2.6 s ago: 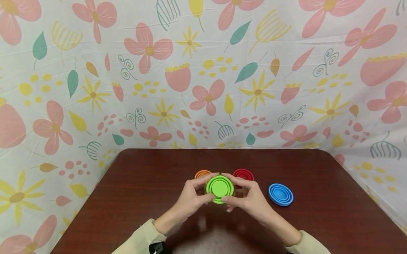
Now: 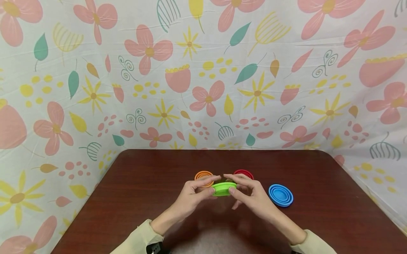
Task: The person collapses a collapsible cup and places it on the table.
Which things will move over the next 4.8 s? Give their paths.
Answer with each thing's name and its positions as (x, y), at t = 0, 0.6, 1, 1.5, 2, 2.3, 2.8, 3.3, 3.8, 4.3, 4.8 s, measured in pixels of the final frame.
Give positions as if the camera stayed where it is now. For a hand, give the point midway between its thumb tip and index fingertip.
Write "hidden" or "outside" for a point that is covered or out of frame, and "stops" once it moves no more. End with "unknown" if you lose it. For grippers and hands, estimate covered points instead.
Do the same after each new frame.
green collapsible cup: (223, 189) (221, 187) (222, 187) (221, 188) (221, 188) (221, 188) (214, 190) (202, 193) (192, 202) (190, 208) (191, 207)
left hand: (224, 184) (222, 182) (221, 182) (223, 186) (223, 187) (222, 187) (215, 188) (198, 188) (189, 192) (186, 192) (184, 192)
right hand: (233, 183) (233, 183) (233, 185) (232, 186) (230, 187) (229, 187) (221, 190) (208, 192) (199, 201) (197, 207) (198, 206)

